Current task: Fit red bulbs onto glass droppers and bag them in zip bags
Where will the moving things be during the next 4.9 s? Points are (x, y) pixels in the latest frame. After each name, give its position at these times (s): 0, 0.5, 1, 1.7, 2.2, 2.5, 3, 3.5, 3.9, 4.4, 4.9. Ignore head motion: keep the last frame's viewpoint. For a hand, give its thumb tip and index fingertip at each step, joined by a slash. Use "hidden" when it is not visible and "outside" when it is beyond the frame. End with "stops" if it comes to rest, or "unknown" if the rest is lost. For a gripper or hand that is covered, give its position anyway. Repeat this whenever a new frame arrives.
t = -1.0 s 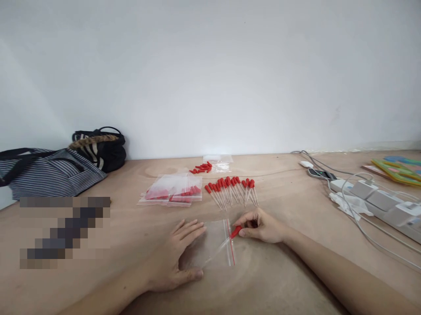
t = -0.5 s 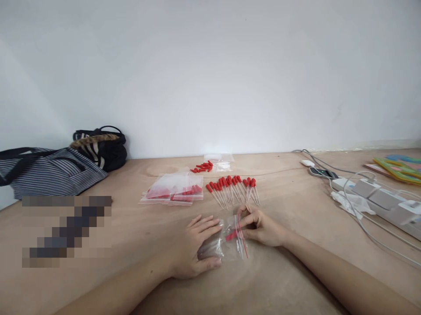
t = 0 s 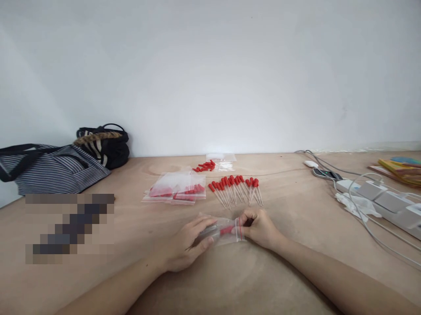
glass dropper with red bulb: (253, 191) (253, 191) (257, 193) (255, 218) (262, 216) (262, 214) (242, 227) (220, 237) stops
glass dropper with red bulb: (251, 190) (251, 190) (251, 190) (251, 190) (251, 190) (251, 190) (251, 190) (251, 190) (251, 190) (251, 190) (256, 201)
left hand: (214, 243)/(221, 222) (216, 257)/(220, 225) (217, 258)/(221, 226) (216, 255)/(221, 224) (213, 251)/(218, 223) stops
right hand: (231, 231)/(240, 231) (264, 185)/(256, 182) (266, 184)/(262, 185) (265, 204)/(257, 207) (273, 201)/(264, 205) (273, 201)/(265, 204) (254, 224)/(251, 224) (232, 237)/(241, 230) (255, 192)/(257, 190) (246, 180)/(250, 182) (261, 180)/(266, 187)

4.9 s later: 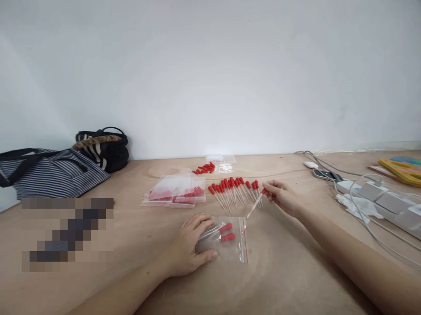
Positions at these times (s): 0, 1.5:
glass dropper with red bulb: (256, 204) (262, 217)
right hand: (261, 182)/(266, 189) (276, 212)/(275, 209)

